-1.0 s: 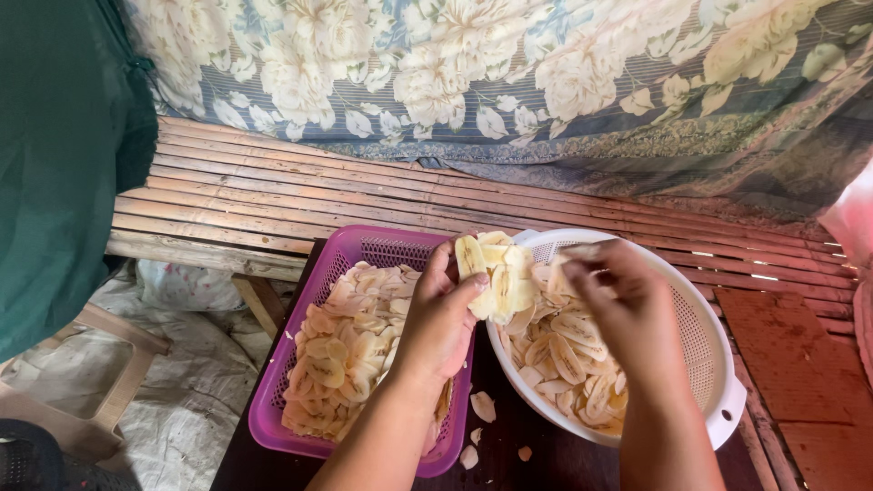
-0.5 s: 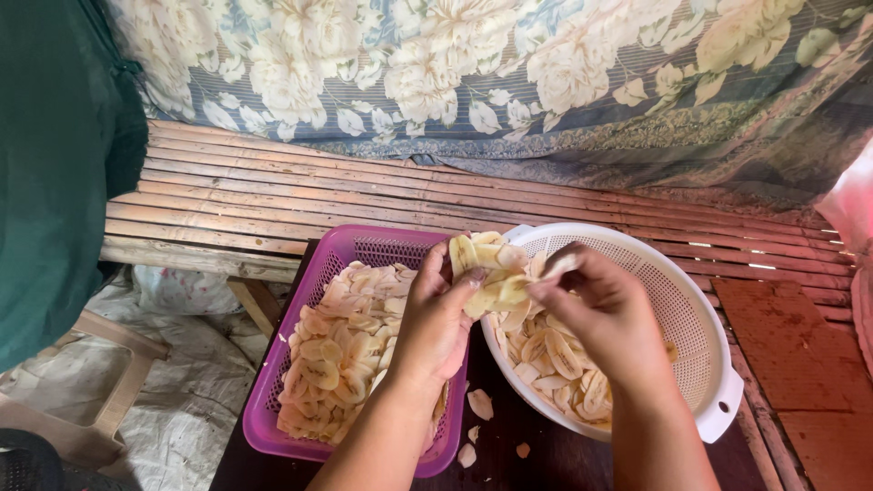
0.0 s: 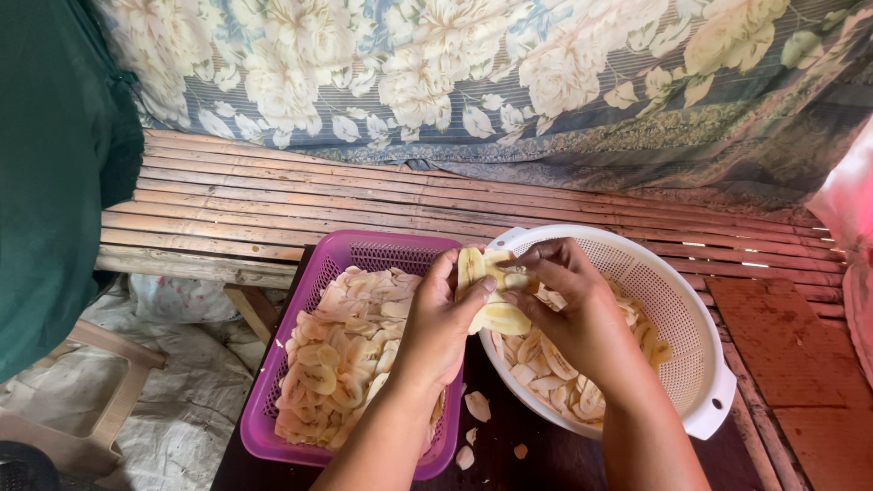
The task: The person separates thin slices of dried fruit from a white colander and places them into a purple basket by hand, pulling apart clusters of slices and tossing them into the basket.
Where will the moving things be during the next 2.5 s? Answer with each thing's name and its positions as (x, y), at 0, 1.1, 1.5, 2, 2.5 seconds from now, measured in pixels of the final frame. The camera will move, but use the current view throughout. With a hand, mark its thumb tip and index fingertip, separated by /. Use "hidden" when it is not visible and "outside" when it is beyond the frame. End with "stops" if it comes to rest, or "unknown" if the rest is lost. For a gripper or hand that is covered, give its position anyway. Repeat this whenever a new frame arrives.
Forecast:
cluster of pale banana slices: (492, 291) (514, 312) (519, 311) (522, 317) (502, 293)
single long yellow banana slice: hidden hidden (507, 284) (574, 229) hidden
left hand: (492, 280)/(485, 250) (508, 307)/(518, 263) (511, 304)/(521, 272) (510, 300)/(527, 281) (501, 296)/(499, 251)
right hand: (518, 300)/(517, 272) (516, 288)/(524, 272) (523, 287)/(527, 254) (614, 237)/(604, 239) (525, 286)/(539, 268)

